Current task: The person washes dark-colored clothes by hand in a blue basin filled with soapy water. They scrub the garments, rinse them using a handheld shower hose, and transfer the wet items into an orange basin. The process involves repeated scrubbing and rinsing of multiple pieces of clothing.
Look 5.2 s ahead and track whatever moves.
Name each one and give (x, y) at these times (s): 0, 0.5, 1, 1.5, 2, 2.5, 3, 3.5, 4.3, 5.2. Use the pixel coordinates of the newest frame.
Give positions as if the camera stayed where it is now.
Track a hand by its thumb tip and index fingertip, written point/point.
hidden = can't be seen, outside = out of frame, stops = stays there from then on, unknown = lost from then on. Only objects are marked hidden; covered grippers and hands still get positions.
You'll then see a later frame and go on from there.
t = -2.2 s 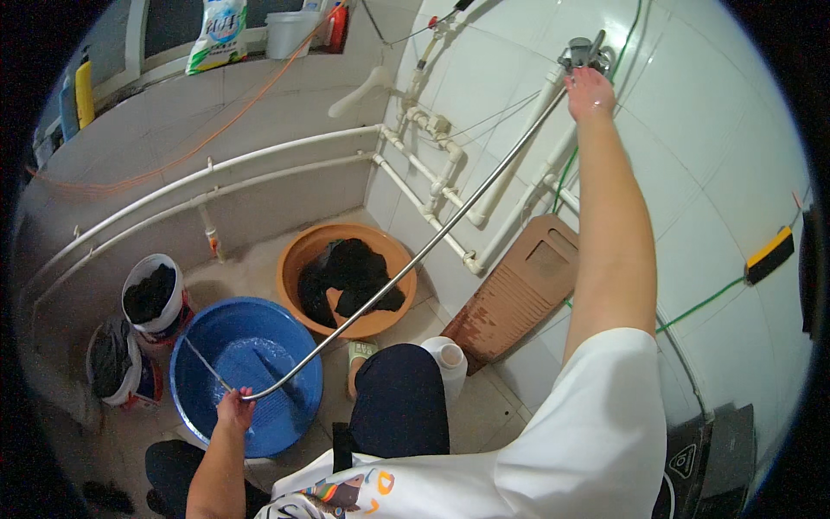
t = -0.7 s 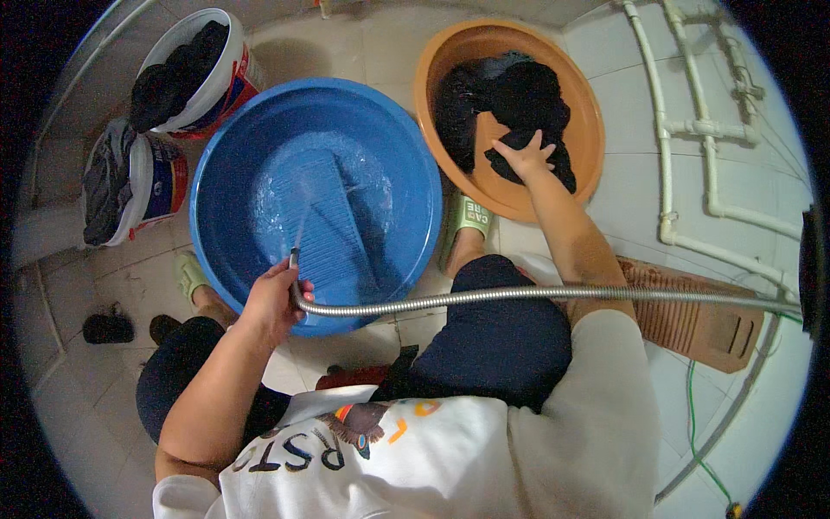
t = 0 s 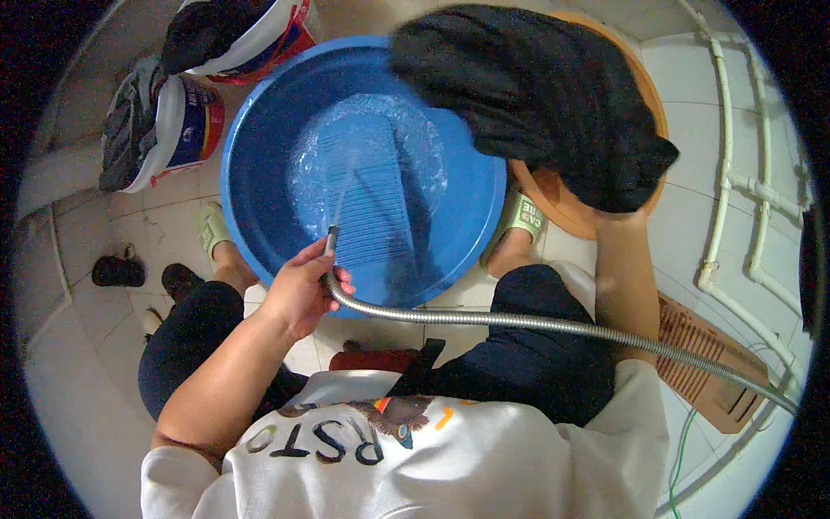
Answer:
metal shower hose: (545, 323) (547, 321) (562, 319) (572, 311) (581, 296) (580, 307) (565, 322) (552, 309) (548, 300) (557, 310)
orange wash basin: (584, 182) (584, 182) (584, 129) (592, 132) (596, 140) stops
black garment: (545, 97) (438, 157) stops
long black garment: (604, 109) (604, 109) (604, 109) (604, 109) (604, 115) (602, 125) (660, 130) (399, 125) (387, 122) (373, 132)
black garment with white logo: (547, 117) (547, 117) (547, 117) (547, 117) (547, 117) (547, 117) (547, 117) (547, 117) (547, 117) (572, 125)
left hand: (330, 253)/(336, 238) (330, 251)/(338, 234) (337, 246)/(342, 229) (341, 244)/(349, 227) (338, 242)/(345, 227) (347, 229)/(352, 218) (352, 253)/(352, 238) (331, 250)/(335, 235) (330, 252)/(337, 237) (332, 257)/(338, 238)
right hand: (618, 136)/(597, 108) (500, 151)/(492, 146) (543, 180)/(562, 153) (561, 196)/(573, 170) (586, 132)/(624, 131) (604, 140)/(608, 146) (695, 185)/(686, 142) (454, 150)/(442, 122) (532, 124)/(536, 105) (536, 146)/(549, 137)

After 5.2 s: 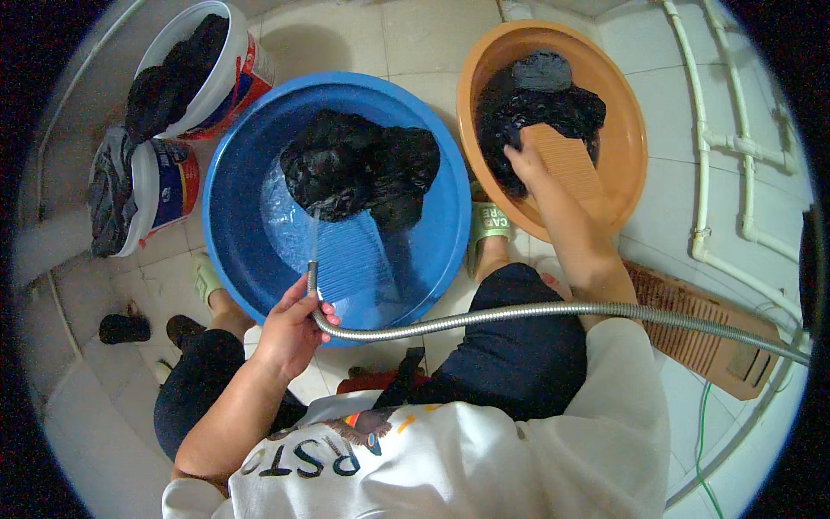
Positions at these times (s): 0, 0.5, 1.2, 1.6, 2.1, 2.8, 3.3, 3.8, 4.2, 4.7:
metal shower hose: (538, 309) (550, 311) (546, 315) (541, 282) (536, 314) (514, 305) (511, 296) (550, 308) (555, 303) (554, 271)
orange wash basin: (552, 132) (552, 132) (552, 132) (552, 132) (552, 132) (552, 132) (552, 132) (550, 131) (571, 148) (571, 159)
black garment with white logo: (532, 117) (539, 113) (519, 125) (527, 119) (536, 120) (332, 71) (273, 166) stops
left hand: (310, 293)/(314, 275) (318, 289)/(323, 272) (315, 286)/(319, 269) (310, 279)/(314, 263) (312, 289)/(319, 276) (299, 290)/(298, 270) (293, 288)/(296, 275) (314, 289)/(318, 279) (319, 286)/(323, 275) (313, 272)/(320, 263)
right hand: (499, 145)/(512, 133) (489, 137)/(483, 130) (566, 141)/(572, 132) (520, 155)/(499, 111) (559, 126)/(563, 113) (389, 61)/(334, 41) (404, 108)/(402, 90) (532, 181)/(544, 147) (587, 208)/(579, 180) (536, 117)/(530, 89)

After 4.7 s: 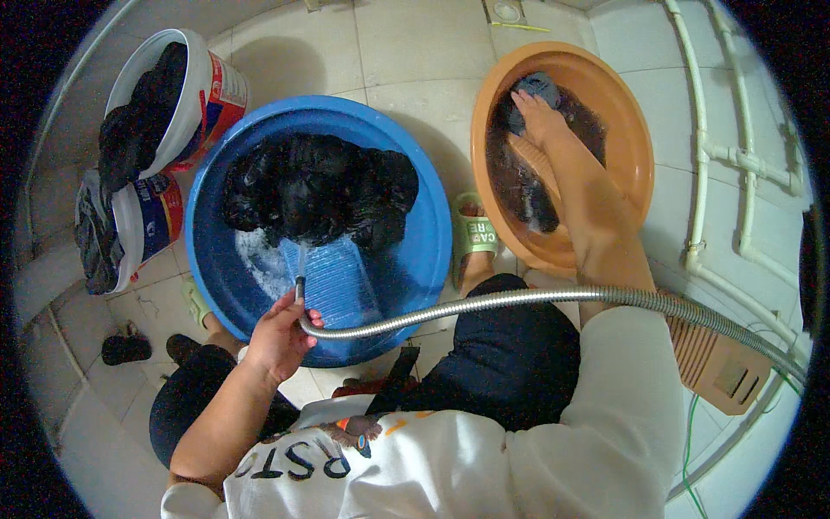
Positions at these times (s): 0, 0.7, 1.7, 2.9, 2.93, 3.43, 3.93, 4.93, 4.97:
metal shower hose: (538, 296) (524, 334) (511, 352) (499, 385) (498, 387) (512, 394) (568, 336) (549, 360) (545, 357)
orange wash basin: (563, 158) (563, 158) (563, 158) (563, 158) (563, 158) (563, 158) (568, 150) (580, 105) (575, 102)
long grey garment: (534, 96) (535, 118) (437, 177) (404, 102) (381, 106) (274, 237) (283, 217) stops
left hand: (299, 300)/(305, 288) (310, 321)/(310, 306) (301, 335)/(305, 320) (280, 335)/(284, 320) (278, 333)/(282, 319) (266, 321)/(270, 307) (280, 329)/(287, 311) (260, 322)/(272, 303) (258, 322)/(271, 303)
right hand: (529, 126)/(523, 95) (577, 113)/(566, 106) (502, 167)/(516, 119) (382, 123)/(381, 73) (336, 119)/(341, 63) (254, 278)/(265, 230) (584, 214)/(584, 215) (648, 119)/(652, 112) (644, 115)/(648, 109)

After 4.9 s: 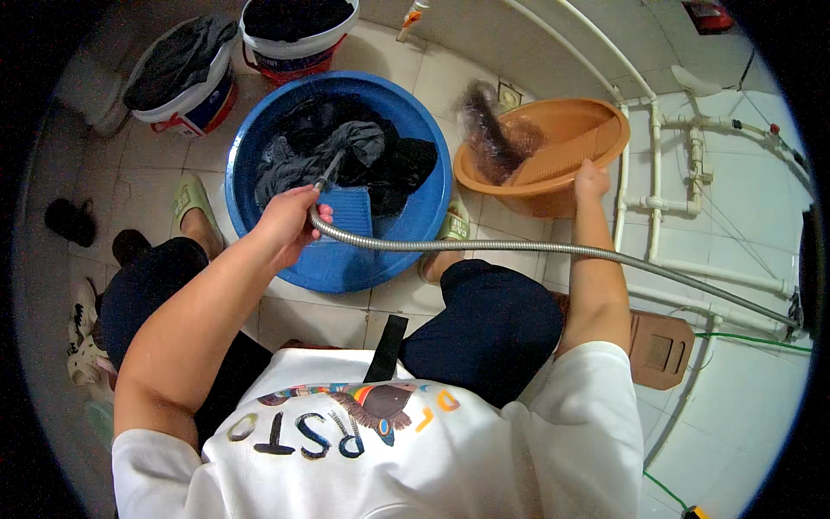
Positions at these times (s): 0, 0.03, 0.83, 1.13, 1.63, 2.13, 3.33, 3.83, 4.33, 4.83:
metal shower hose: (538, 247) (536, 243) (569, 288) (577, 294) (568, 296) (572, 288) (544, 272) (535, 258) (538, 274) (540, 281)
orange wash basin: (542, 156) (540, 153) (536, 138) (528, 162) (526, 160) (525, 158) (522, 149) (493, 117) (507, 146) (526, 197)
left hand: (313, 188)/(320, 187) (312, 187)/(319, 186) (453, 161)/(463, 160) (521, 140)/(522, 140) (520, 196)/(520, 194) (522, 209)/(525, 209) (397, 209)/(396, 203) (353, 220)/(358, 213) (369, 216)/(374, 199) (361, 214)/(368, 203)
right hand: (584, 162)/(587, 161) (582, 159)/(585, 158) (562, 191)/(575, 188) (558, 211)/(560, 212) (558, 204)/(567, 206) (558, 197)/(565, 201) (557, 187)/(566, 185) (542, 158)/(552, 152) (555, 188)/(559, 186) (550, 256)/(544, 252)

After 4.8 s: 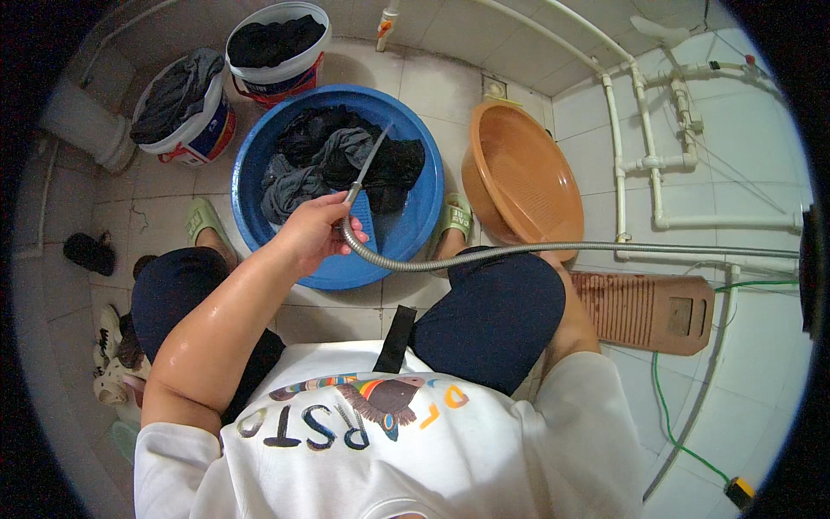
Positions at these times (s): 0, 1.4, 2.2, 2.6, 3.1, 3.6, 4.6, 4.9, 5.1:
metal shower hose: (532, 248) (545, 274) (550, 236) (530, 243) (522, 224) (536, 238) (524, 223) (521, 215) (519, 216)
long grey garment: (318, 166) (318, 166) (318, 166) (321, 167) (302, 181) (251, 99) (287, 208) (284, 190) (293, 199)
left hand: (348, 203)/(357, 195) (346, 209)/(350, 206) (291, 218)/(288, 219) (294, 199)/(282, 170) (268, 187)/(274, 191) (165, 60)/(195, 49) (291, 214)/(282, 213) (290, 170)/(279, 160) (297, 201)/(284, 191)
right hand: (554, 233)/(548, 230) (400, 223)/(394, 201) (441, 198)/(444, 188) (441, 198)/(444, 196) (437, 195)/(441, 191) (447, 190)/(451, 185) (449, 223)/(453, 213) (442, 216)/(445, 207) (445, 214)/(447, 205)

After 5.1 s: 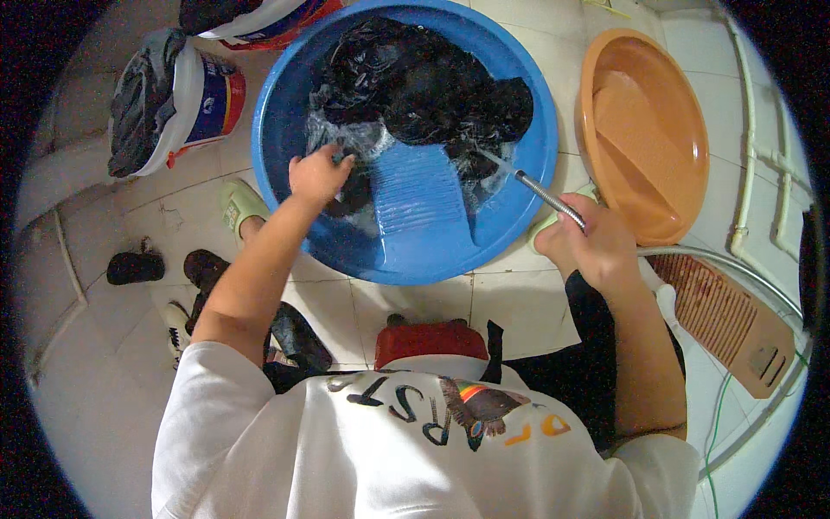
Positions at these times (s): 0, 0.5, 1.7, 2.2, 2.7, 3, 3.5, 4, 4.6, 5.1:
metal shower hose: (661, 250) (666, 254) (655, 262) (651, 250) (665, 264) (666, 270) (659, 267) (655, 267) (653, 259) (654, 254)
long grey garment: (348, 162) (344, 171) (342, 181) (331, 195) outside (89, 272) (349, 172) (354, 161) (215, 140) (335, 138)
left hand: (352, 164)/(333, 151) (352, 139)/(341, 121) (349, 149)/(329, 117) (302, 194)/(298, 174) unknown
right hand: (565, 220)/(567, 200) (557, 222)/(559, 206) (565, 218)/(566, 203) (553, 198)/(552, 189) (550, 192)/(529, 157) (555, 195)/(537, 165) (562, 202)/(551, 179) (565, 215)/(552, 192) (557, 205)/(547, 182) (560, 208)/(551, 188)

